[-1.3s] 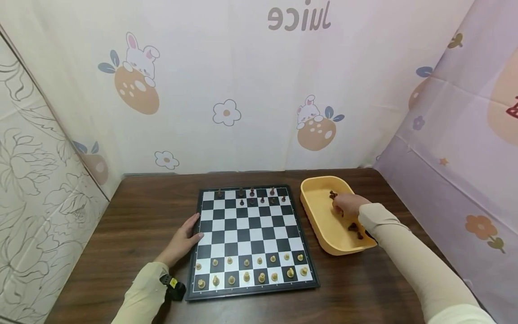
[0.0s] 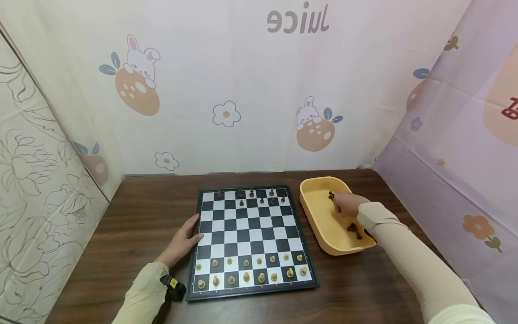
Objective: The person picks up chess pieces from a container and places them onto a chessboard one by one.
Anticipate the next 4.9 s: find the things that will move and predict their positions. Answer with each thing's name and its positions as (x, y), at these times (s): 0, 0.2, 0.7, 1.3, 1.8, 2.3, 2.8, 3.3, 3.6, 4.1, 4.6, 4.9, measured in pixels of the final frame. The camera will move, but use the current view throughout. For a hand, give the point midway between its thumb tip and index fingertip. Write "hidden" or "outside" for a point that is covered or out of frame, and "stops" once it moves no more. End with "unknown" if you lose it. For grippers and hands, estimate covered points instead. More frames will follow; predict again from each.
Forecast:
dark brown chess pawn: hidden (336, 207) (324, 199) (307, 190) (291, 186) (277, 186) (267, 186) (252, 187) (245, 189) (235, 193) (227, 200) (228, 202)
right hand: (352, 208) (351, 207) (333, 200) (316, 190) (301, 186) (286, 185) (277, 186) (261, 186) (254, 189) (243, 192) (235, 199) (235, 202)

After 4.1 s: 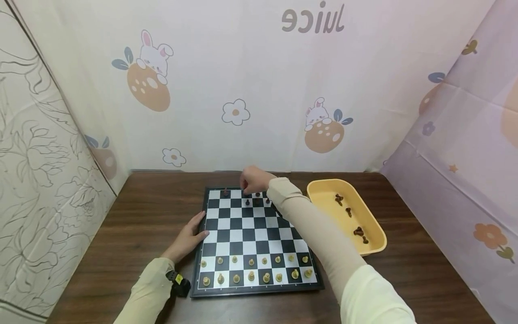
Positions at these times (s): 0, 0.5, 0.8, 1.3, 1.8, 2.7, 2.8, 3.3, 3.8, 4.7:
dark brown chess pawn: (243, 192) (234, 198) (235, 201) stops
right hand: (251, 192) (242, 198) (241, 201) (241, 201) (248, 194) (288, 184) (297, 183) (330, 182) (347, 192) (355, 208)

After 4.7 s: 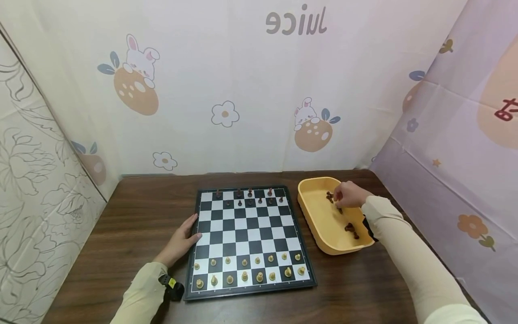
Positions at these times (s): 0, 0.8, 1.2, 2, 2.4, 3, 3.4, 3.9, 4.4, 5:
dark brown chess bishop: (340, 210) (336, 209) (334, 208) (331, 208) (330, 200) (317, 187) (302, 183) (284, 182) (269, 185) (259, 188)
right hand: (345, 205) (349, 205) (346, 210) (342, 205) (338, 199) (325, 186) (310, 181) (292, 180) (278, 181) (267, 187)

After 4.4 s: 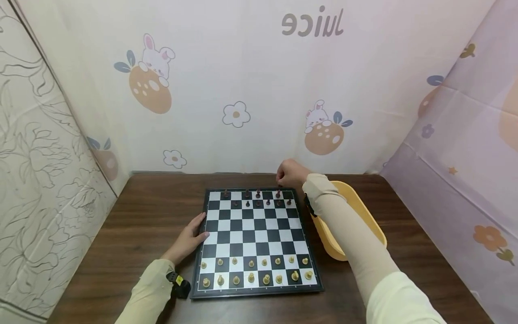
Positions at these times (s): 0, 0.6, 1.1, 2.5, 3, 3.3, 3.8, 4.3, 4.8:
dark brown chess bishop: (278, 186) (268, 190) (268, 194) stops
right hand: (287, 183) (276, 189) (274, 192) (305, 182) (323, 185) (332, 188) (343, 195) (344, 199) (345, 202)

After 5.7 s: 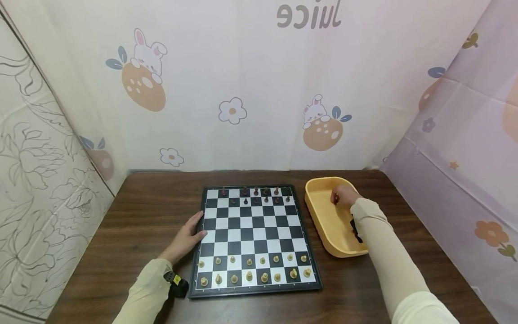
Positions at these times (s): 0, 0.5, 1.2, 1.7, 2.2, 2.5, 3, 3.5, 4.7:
dark brown chess bishop: (335, 201) (336, 198) (333, 191) (317, 183) (300, 180) (288, 178) (271, 175) (254, 177) (234, 185)
right hand: (345, 202) (344, 200) (343, 194) (329, 185) (309, 180) (297, 178) (279, 177) (261, 178) (242, 185)

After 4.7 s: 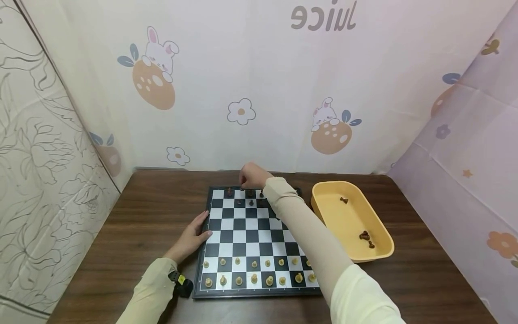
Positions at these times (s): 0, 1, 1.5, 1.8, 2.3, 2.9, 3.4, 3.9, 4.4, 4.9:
right hand: (249, 187) (246, 192) (251, 188) (260, 185) (284, 179) (318, 181) (340, 188) (349, 194) (349, 199) (353, 198)

